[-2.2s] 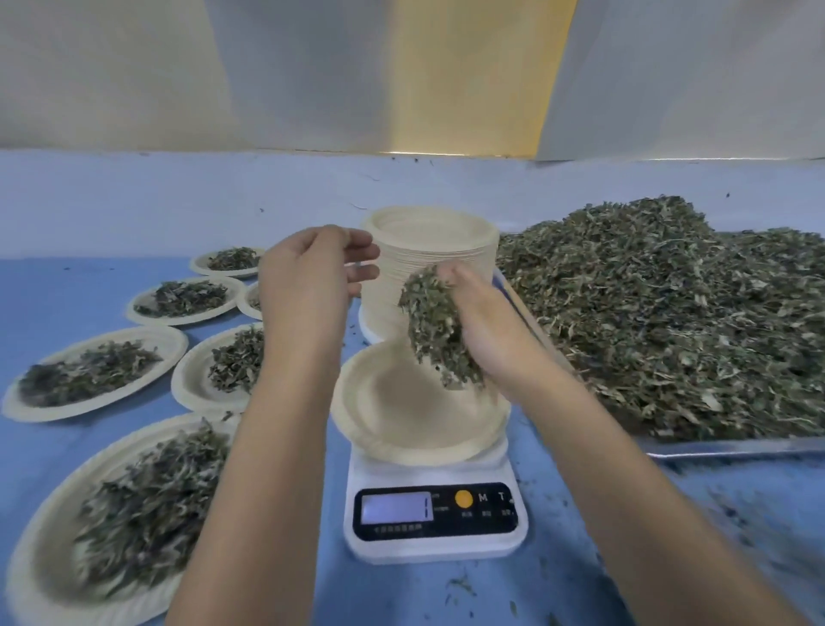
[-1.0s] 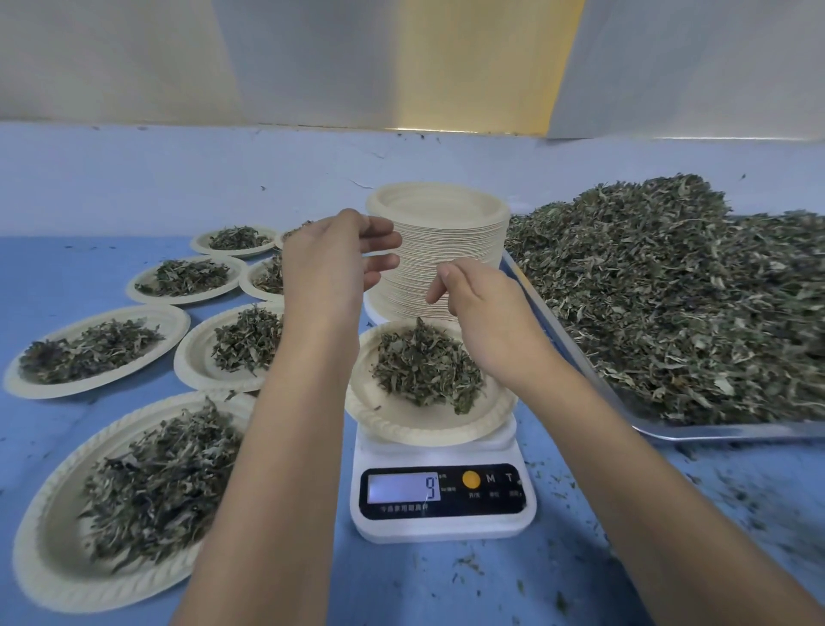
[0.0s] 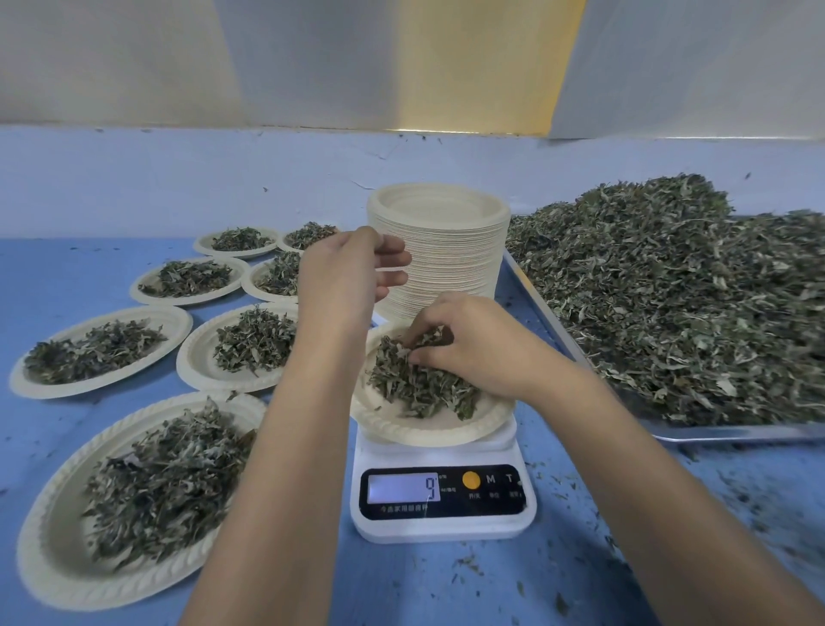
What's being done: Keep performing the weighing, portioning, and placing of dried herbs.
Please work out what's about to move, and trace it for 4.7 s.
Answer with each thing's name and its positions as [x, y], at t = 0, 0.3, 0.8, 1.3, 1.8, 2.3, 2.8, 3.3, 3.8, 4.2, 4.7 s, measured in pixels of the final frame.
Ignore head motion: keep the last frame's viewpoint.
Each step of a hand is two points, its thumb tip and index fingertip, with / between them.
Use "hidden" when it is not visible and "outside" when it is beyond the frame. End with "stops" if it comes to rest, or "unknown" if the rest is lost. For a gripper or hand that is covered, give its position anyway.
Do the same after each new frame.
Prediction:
small clump of dried herbs: [428, 338] [438, 307] [424, 298] [420, 289] [411, 299] [405, 307] [362, 300] [398, 299] [396, 299] [416, 300] [405, 297]
left hand: [374, 237]/[403, 245] [374, 254]/[400, 258] [392, 238]/[444, 252] [394, 246]/[417, 256] [398, 260]/[417, 261] [384, 262]/[406, 265] [335, 265]/[355, 263] [383, 263]/[402, 270] [368, 270]/[384, 270] [407, 250]/[431, 260] [380, 245]/[398, 262]
right hand: [401, 353]/[397, 340] [418, 290]/[418, 289] [406, 273]/[401, 262] [398, 292]/[391, 270] [434, 255]/[412, 239] [402, 286]/[403, 278] [437, 303]/[428, 319] [390, 305]/[394, 286] [420, 269]/[421, 257] [421, 275]/[420, 251] [414, 275]/[426, 241]

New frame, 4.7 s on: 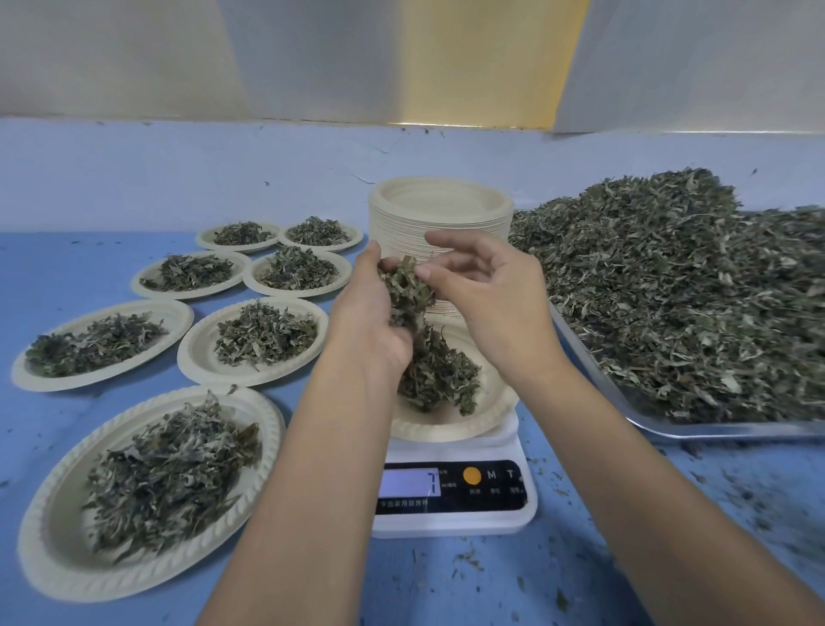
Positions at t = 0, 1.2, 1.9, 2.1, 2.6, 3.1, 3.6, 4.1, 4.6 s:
small clump of dried herbs: [406, 292] [394, 292] [403, 286] [435, 261] [605, 275] hidden hidden hidden hidden
left hand: [381, 239]/[399, 256] [367, 249]/[380, 258] [374, 249]/[388, 256] [398, 222]/[414, 229] [566, 235]/[597, 253] [613, 245]/[638, 275] [588, 267]/[609, 271] [358, 277]/[383, 265] [351, 318]/[361, 300]
right hand: [416, 269]/[427, 234] [432, 288]/[420, 277] [430, 286]/[423, 276] [458, 267]/[455, 255] [621, 284]/[618, 278] [642, 301]/[619, 281] [591, 275]/[579, 255] [501, 296]/[481, 283] [493, 309]/[476, 292]

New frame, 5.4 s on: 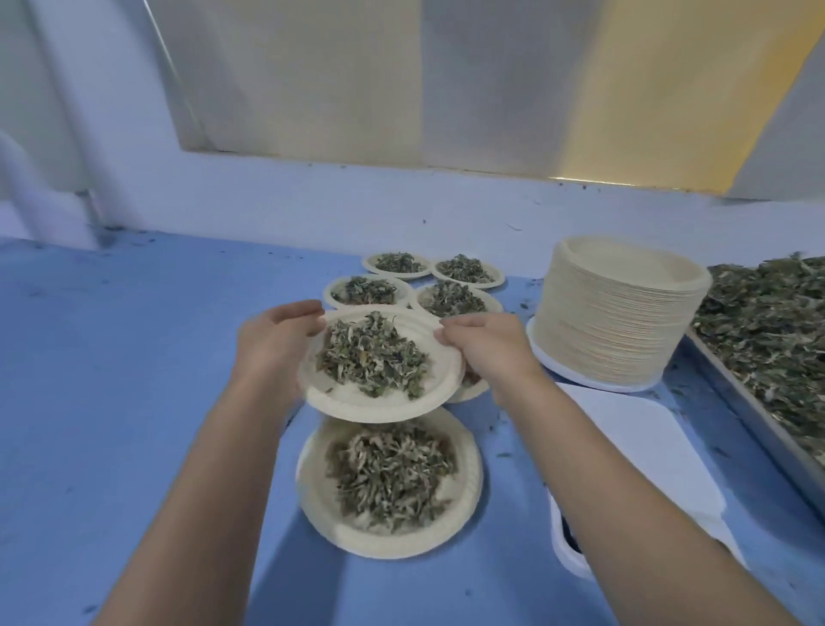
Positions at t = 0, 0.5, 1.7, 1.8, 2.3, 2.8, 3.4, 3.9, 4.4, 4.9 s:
beige paper plate: [380, 363] [235, 411] [222, 431] stops
portion of dried herbs: [373, 355] [233, 405] [225, 424] stops
beige paper plate: [632, 265] [632, 265] [632, 265] [632, 265] [632, 265] [632, 265] [631, 261] [633, 241] [610, 238] [667, 320]
left hand: [321, 324]/[323, 305] [185, 375]/[189, 356] [345, 314]/[366, 306] [409, 298]/[429, 289] [547, 302]/[566, 291] [559, 312]/[585, 303] [568, 320]/[594, 309] [567, 322]/[592, 313] [529, 267]/[544, 298] [584, 303]/[590, 309]
right hand: [433, 332]/[436, 323] [300, 378]/[304, 369] [394, 313]/[389, 311] [448, 291]/[439, 289] [630, 271]/[612, 269] [627, 272]/[615, 288] [626, 269]/[612, 281] [640, 266]/[611, 254] [580, 334]/[562, 316] [748, 307]/[749, 306]

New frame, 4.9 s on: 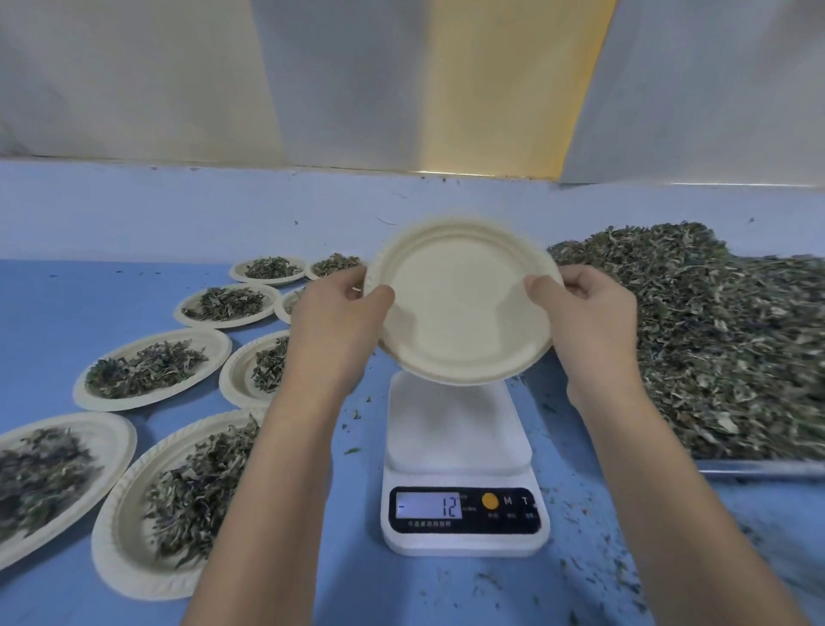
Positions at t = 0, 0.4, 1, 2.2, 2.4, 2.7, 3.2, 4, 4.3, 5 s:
beige paper plate: [463, 301] [446, 372] [453, 408] stops
handful of dried herbs: hidden hidden hidden hidden hidden hidden hidden hidden [596, 354] [608, 328]
left hand: [384, 293]/[397, 298] [362, 343]/[368, 355] [390, 376]/[381, 399] [605, 333]/[613, 348] [617, 338]/[627, 351] [610, 330]/[626, 345] [577, 320]/[594, 333] [579, 330]/[595, 347] [552, 312]/[573, 332] [504, 309]/[528, 310]
right hand: [527, 280]/[527, 280] [510, 332]/[537, 364] [513, 367]/[549, 380] [592, 373]/[628, 363] [599, 386]/[609, 385] [587, 367]/[575, 355] [574, 342]/[595, 318] [581, 365]/[566, 358] [608, 346]/[595, 331] [640, 326]/[623, 332]

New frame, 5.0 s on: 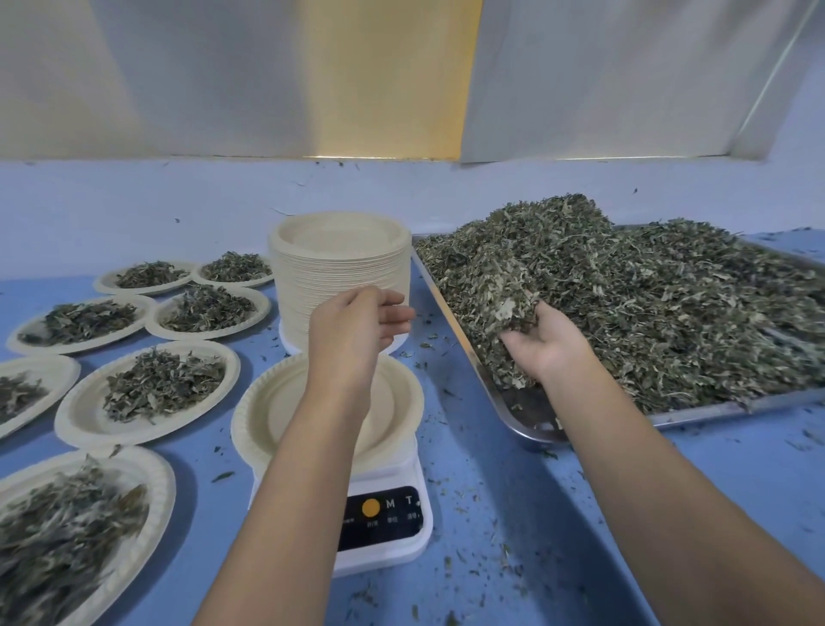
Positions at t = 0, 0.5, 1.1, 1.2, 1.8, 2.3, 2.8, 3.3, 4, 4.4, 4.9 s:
handful of dried herbs: [500, 305] [289, 293] [277, 366] [282, 369] [283, 395] [283, 418] stops
small clump of dried herbs: hidden hidden hidden hidden [288, 346] [288, 337] [297, 327] [297, 332] [282, 334] [276, 313] [299, 321]
left hand: [377, 297]/[401, 295] [247, 269]/[286, 280] [291, 289]/[315, 302] [299, 301]/[314, 309] [256, 283]/[280, 309] [255, 283]/[283, 296] [260, 283]/[286, 292] [245, 294]/[271, 304] [234, 290]/[267, 298] [238, 267]/[267, 276] [266, 282]/[296, 291]
right hand: [528, 300]/[517, 307] [348, 273]/[331, 252] [296, 348]/[295, 287] [299, 349]/[303, 288] [321, 363]/[311, 322] [320, 319]/[312, 304] [281, 332]/[271, 315] [306, 319]/[300, 310] [312, 313]/[310, 313] [278, 334]/[281, 305] [296, 328]/[293, 304]

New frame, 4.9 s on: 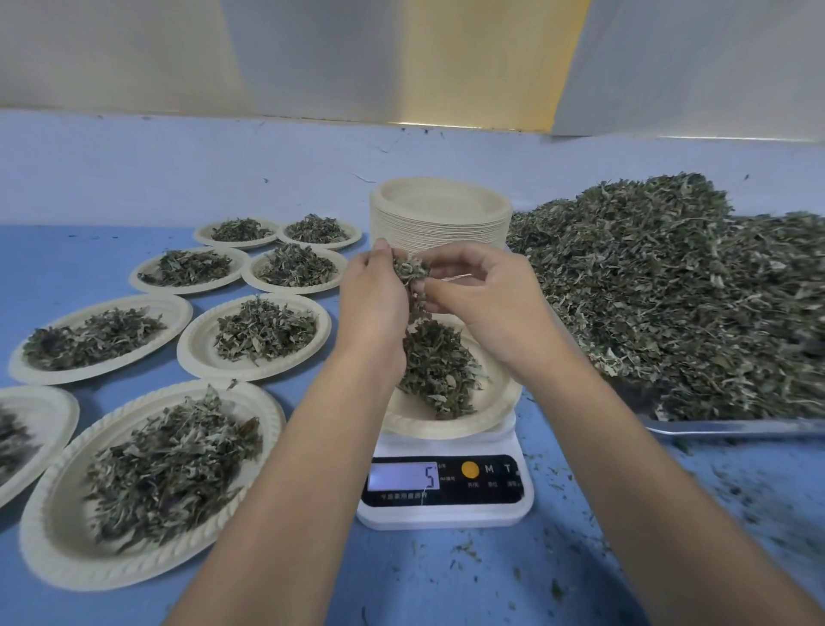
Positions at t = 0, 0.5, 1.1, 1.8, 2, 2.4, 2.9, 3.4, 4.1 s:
small clump of dried herbs: [411, 280] [432, 277] [416, 282] [382, 264] [389, 264] [403, 272] [414, 270] [531, 267] hidden
left hand: [380, 239]/[409, 251] [414, 217]/[430, 243] [396, 234]/[405, 263] [353, 225]/[380, 247] [365, 226]/[388, 246] [390, 241]/[411, 237] [402, 237]/[433, 244] [530, 245]/[545, 242] [590, 257]/[606, 277]
right hand: [409, 287]/[414, 262] [431, 277]/[426, 265] [429, 273]/[429, 263] [443, 269]/[445, 263] [442, 266]/[442, 258] [421, 267]/[422, 256] [424, 272]/[424, 260] [567, 230]/[548, 220] [629, 289]/[618, 271]

